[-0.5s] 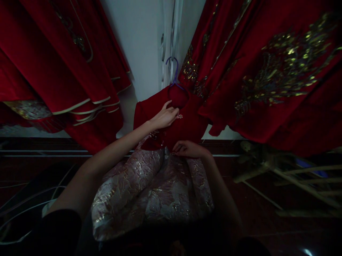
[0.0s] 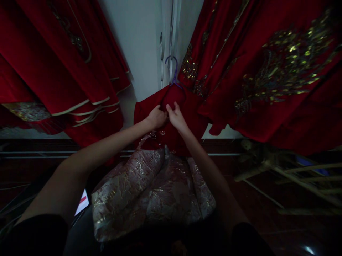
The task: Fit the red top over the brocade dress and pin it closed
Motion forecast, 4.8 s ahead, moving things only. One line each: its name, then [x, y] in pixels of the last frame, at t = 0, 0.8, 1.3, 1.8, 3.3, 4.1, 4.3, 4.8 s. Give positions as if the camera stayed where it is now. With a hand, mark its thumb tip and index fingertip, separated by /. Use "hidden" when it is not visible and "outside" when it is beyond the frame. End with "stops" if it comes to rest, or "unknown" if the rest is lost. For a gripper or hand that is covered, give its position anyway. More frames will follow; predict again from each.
red top with jeweled clasps: [170, 122] [165, 102] [164, 107] [141, 131] stops
pink brocade dress: [159, 188] [159, 188] [159, 188] [163, 174] [165, 178] stops
purple plastic hanger: [174, 80] [174, 80] [174, 80] [174, 80] [172, 91] [167, 88] stops
left hand: [166, 119]/[164, 120] [145, 108]/[148, 105] [142, 110]/[146, 103] [143, 103]/[141, 116] [174, 133]/[173, 130] [165, 130]/[164, 128] stops
right hand: [169, 103]/[175, 100] [200, 100]/[200, 99] [199, 100]/[201, 103] [201, 105]/[202, 106] [200, 126]/[198, 125] [216, 119]/[216, 118] [217, 118]/[216, 117] [222, 119]/[221, 118]

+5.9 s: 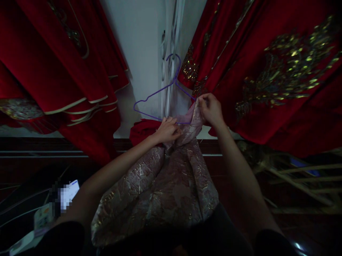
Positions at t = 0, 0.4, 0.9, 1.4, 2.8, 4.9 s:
red top with jeweled clasps: [143, 132] [143, 132] [143, 132] [143, 132] [140, 123] [155, 112]
left hand: [182, 132]/[176, 133] [184, 124]/[183, 128] [136, 106]/[138, 108] [134, 108]/[136, 110] [135, 91]/[138, 93] unknown
right hand: [202, 97]/[201, 99] [204, 100]/[203, 101] [204, 97]/[205, 104] [203, 98]/[205, 105] [201, 102]/[204, 108] [174, 114]/[173, 113]

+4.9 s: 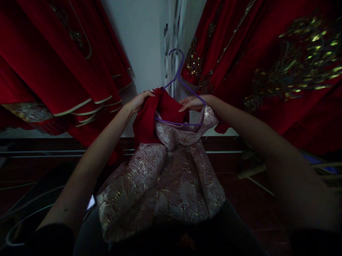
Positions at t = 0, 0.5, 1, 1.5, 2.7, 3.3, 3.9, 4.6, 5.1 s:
red top with jeweled clasps: [160, 110] [171, 106] [174, 105] [176, 104] [174, 112] stops
right hand: [178, 112]/[177, 110] [198, 87]/[198, 84] [231, 100]/[227, 95] [203, 98]/[204, 99] [176, 126]/[178, 119] [175, 119]/[175, 115] [176, 122]/[175, 116] [178, 121]/[178, 113] [180, 120]/[180, 111]

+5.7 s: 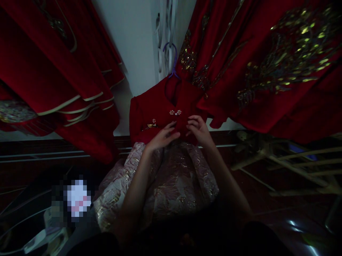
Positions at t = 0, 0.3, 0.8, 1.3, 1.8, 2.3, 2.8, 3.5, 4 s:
left hand: [179, 132]/[181, 130] [174, 130]/[172, 130] [170, 133]/[171, 135] [156, 127]/[151, 117] [156, 127]/[151, 122] [156, 125]/[152, 121] [155, 125]/[153, 122] [154, 130]/[153, 129] [150, 131]/[150, 131]
right hand: [187, 125]/[190, 118] [184, 126]/[187, 120] [169, 136]/[173, 128] [171, 133]/[173, 130] [160, 127]/[162, 126] [158, 124]/[158, 123] [158, 123]/[157, 122] [170, 139]/[169, 138] [162, 141]/[163, 138]

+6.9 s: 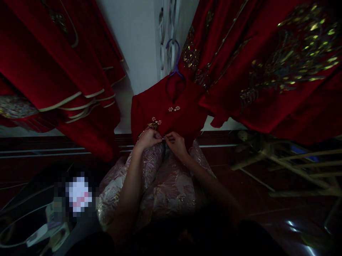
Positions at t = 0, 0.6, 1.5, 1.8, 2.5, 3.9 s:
red top with jeweled clasps: [170, 110] [171, 111] [170, 110] [170, 111] [170, 111] [179, 114]
left hand: [161, 139]/[160, 139] [161, 139]/[160, 138] [162, 142]/[159, 138] [162, 143]/[160, 139] [165, 139]/[160, 138] [176, 109]/[176, 108]
right hand: [167, 138]/[166, 138] [174, 133]/[171, 132] [174, 135]/[172, 134] [172, 138]/[170, 136] [166, 140]/[167, 136] [180, 148]/[179, 143]

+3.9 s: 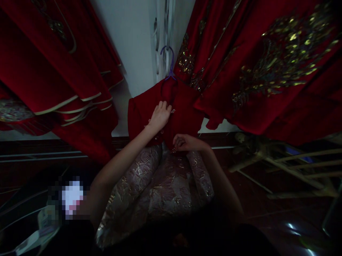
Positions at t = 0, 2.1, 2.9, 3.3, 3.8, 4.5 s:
red top with jeweled clasps: [172, 117] [168, 98] [142, 131] stops
pink brocade dress: [160, 185] [160, 185] [161, 172] [163, 174] [165, 172] [162, 176]
purple plastic hanger: [170, 73] [170, 73] [170, 73] [170, 73] [172, 82] [164, 83]
right hand: [176, 150]/[175, 145] [193, 98]/[194, 97] [211, 101]/[210, 101] [200, 120]/[199, 121] [197, 119]/[196, 120] [216, 113]/[214, 113]

